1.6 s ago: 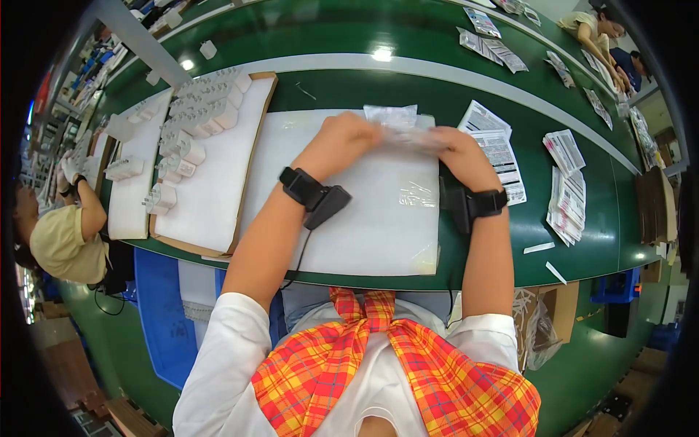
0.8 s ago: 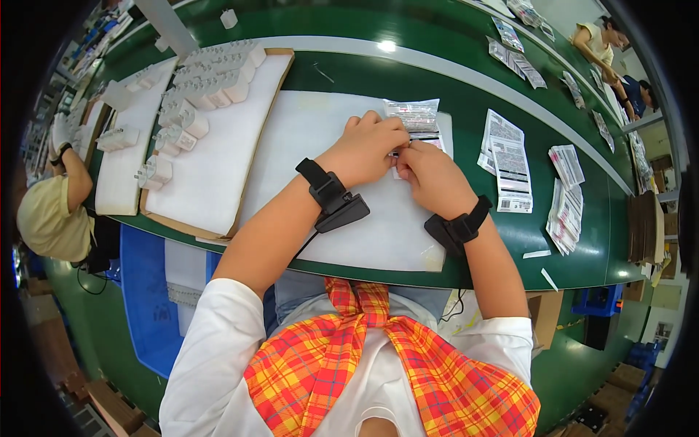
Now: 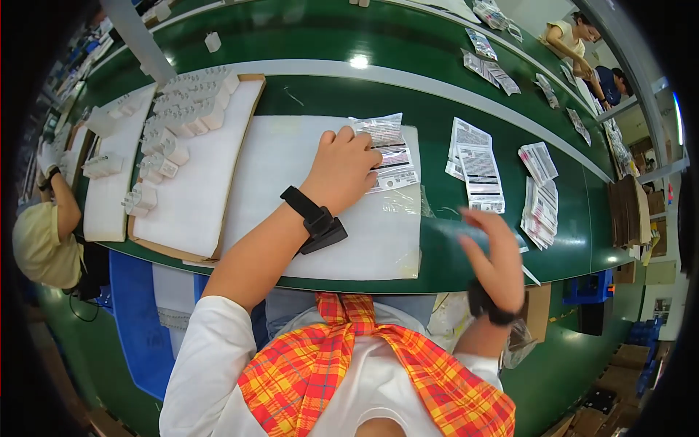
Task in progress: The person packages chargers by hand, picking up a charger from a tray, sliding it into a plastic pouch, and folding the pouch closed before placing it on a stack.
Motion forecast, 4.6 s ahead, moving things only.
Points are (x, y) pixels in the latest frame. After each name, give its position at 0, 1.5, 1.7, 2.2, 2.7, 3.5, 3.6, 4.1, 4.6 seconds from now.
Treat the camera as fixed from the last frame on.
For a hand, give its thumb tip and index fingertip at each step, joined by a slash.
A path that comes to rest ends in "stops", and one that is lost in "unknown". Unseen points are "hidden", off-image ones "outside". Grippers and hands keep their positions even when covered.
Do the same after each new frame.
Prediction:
printed plastic pouch: (387, 153) (474, 72) stops
printed plastic pouch: (482, 178) (380, 172) (391, 177) (397, 178) (403, 180) (378, 152) (382, 151) (381, 143) (401, 140)
white USB charger: (213, 42) (213, 42) (213, 42) (213, 42) (282, 8) (390, 183) (385, 205) hidden hidden
left hand: (371, 174)/(373, 163) (382, 173)/(388, 148) (383, 195)/(391, 153) (405, 190)/(408, 150) (395, 192)/(408, 160) (371, 164)/(380, 144) (370, 159)/(377, 140) (374, 169)/(380, 130) (382, 150)/(388, 127)
right hand: (467, 239)/(474, 209) (387, 204)/(371, 191) (408, 264)/(386, 243) (253, 39)/(263, 29) (323, 10)/(321, 8) (393, 206)/(398, 163) (388, 211)/(393, 168) (396, 180)/(401, 161) (426, 158)/(429, 139)

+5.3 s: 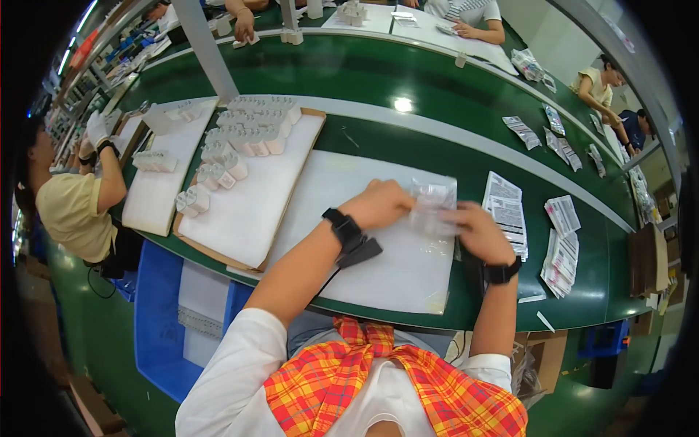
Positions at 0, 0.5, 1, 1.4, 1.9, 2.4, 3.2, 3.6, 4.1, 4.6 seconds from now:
printed plastic pouch: (434, 204) (427, 204) (426, 212) (431, 206) (433, 212) (437, 210) (451, 104) stops
printed plastic pouch: (509, 222) (509, 222) (509, 222) (509, 222) (509, 222) (509, 222) (509, 222) (489, 214) (421, 211) (429, 185)
left hand: (404, 207)/(410, 203) (405, 226)/(423, 218) (401, 227)/(422, 217) (402, 224)/(420, 216) (403, 232)/(417, 217) (410, 223)/(416, 216) (392, 182)/(388, 185) (403, 178)/(405, 171) (414, 214)/(426, 192) (439, 224)/(439, 198)
right hand: (450, 217)/(445, 208) (425, 242)/(421, 236) (464, 259)/(460, 253) (414, 240)/(412, 234) (551, 351)/(557, 344) (455, 228)/(464, 201) (508, 190)/(508, 176) (490, 230)/(486, 219) (439, 290)/(421, 271) (243, 174)/(230, 147)

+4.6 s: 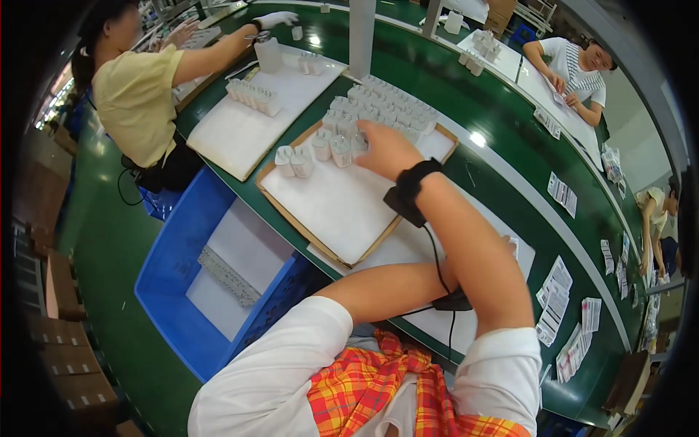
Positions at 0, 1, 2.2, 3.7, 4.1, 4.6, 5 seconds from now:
printed plastic pouch: (510, 247) (513, 259) (555, 285) (533, 271) (534, 276) (535, 271) (527, 238)
white USB charger: (358, 143) (478, 288) hidden hidden hidden hidden hidden
left hand: (501, 282)/(509, 259) (493, 264)/(502, 244) (508, 261)/(520, 247) (480, 259)/(493, 259) (480, 269)/(490, 264) (486, 258)/(491, 250) (483, 234)/(479, 229)
right hand: (358, 160)/(355, 126) (490, 299)/(507, 275) (525, 282)/(533, 274) (482, 278)/(482, 277) (521, 429)/(523, 431) (511, 282)/(530, 258) (521, 233)/(526, 205)

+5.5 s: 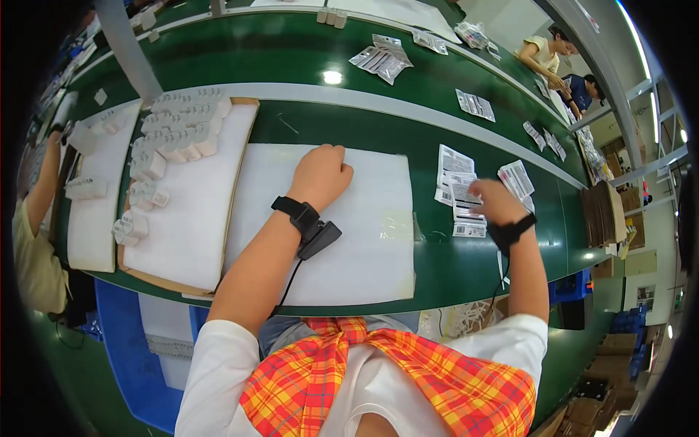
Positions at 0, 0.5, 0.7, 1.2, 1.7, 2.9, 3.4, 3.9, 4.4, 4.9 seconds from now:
printed plastic pouch: (466, 200) (389, 190) (382, 184) (395, 224) (385, 170) (381, 175) (384, 177) (401, 177) (388, 171) (384, 175)
white USB charger: hidden (207, 141) (207, 141) (207, 141) (337, 104) hidden hidden hidden (378, 199) hidden
left hand: (343, 167)/(336, 167) (392, 186)/(397, 171) (377, 202)/(377, 182) (386, 195)/(388, 180) (384, 200)/(388, 184) (385, 207)/(379, 168) (361, 190)/(376, 166) (382, 187)/(385, 163) (380, 163)/(377, 169) (360, 193)/(371, 186)
right hand: (472, 205)/(473, 195) (400, 203)/(394, 193) (388, 232)/(378, 222) (223, 154)/(221, 124) (348, 106)/(341, 73) (391, 207)/(405, 186) (380, 213)/(385, 198) (421, 200)/(426, 178) (394, 186)/(390, 182) (390, 213)/(381, 204)

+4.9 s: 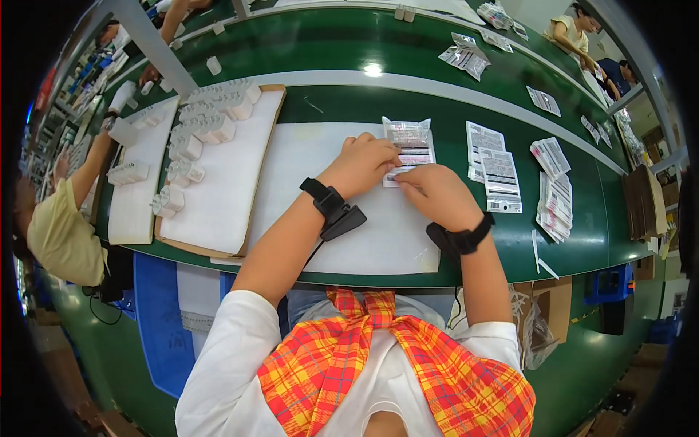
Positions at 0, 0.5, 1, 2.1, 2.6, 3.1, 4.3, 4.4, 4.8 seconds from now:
printed plastic pouch: (408, 150) (413, 149) (408, 151) (416, 152) (410, 153) (414, 45) stops
printed plastic pouch: (501, 181) (501, 181) (501, 181) (501, 181) (501, 181) (501, 181) (381, 147) (387, 152) (410, 161)
left hand: (385, 169)/(396, 162) (395, 176)/(404, 168) (389, 173)/(402, 165) (403, 180)/(405, 166) (393, 169)/(388, 159) (384, 141)/(379, 144) (392, 153)/(390, 138) (395, 167)/(396, 142) (407, 174)/(406, 145)
right hand: (414, 186)/(405, 178) (409, 186)/(408, 182) (435, 185)/(433, 176) (559, 265)/(571, 251) (433, 152)/(440, 120) (476, 109)/(478, 91) (409, 206)/(387, 185) (424, 228)/(398, 205) (290, 56)/(288, 44)

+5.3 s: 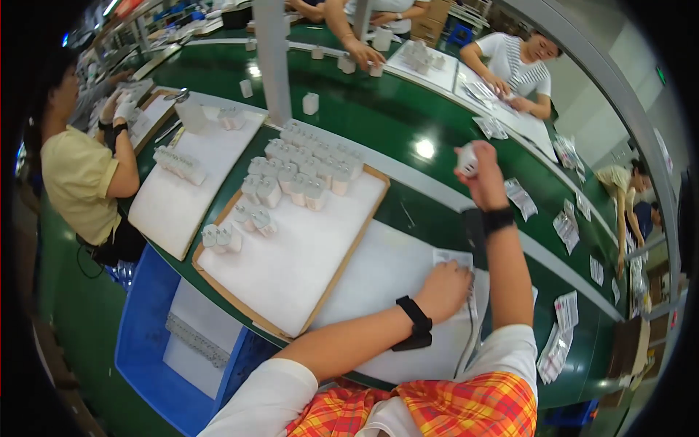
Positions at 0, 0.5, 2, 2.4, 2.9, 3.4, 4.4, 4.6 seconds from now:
printed plastic pouch: (454, 273) (447, 275) (479, 268) (478, 280) (463, 299) (462, 310) (459, 305) (467, 270)
white USB charger: (467, 160) (486, 317) (489, 313) hidden hidden hidden hidden hidden
left hand: (459, 295)/(466, 283) (445, 281)/(457, 267) (466, 249)/(461, 260) (451, 277)/(455, 276) (435, 311)/(445, 308) (433, 311)/(444, 308) (428, 301)/(422, 296) (424, 285)/(412, 286)
right hand: (470, 146)/(469, 140) (461, 312)/(475, 281) (485, 268)/(474, 268) (484, 291)/(479, 281) (441, 329)/(439, 323) (482, 354)/(480, 351) (466, 305)/(483, 274) (481, 260)/(493, 233)

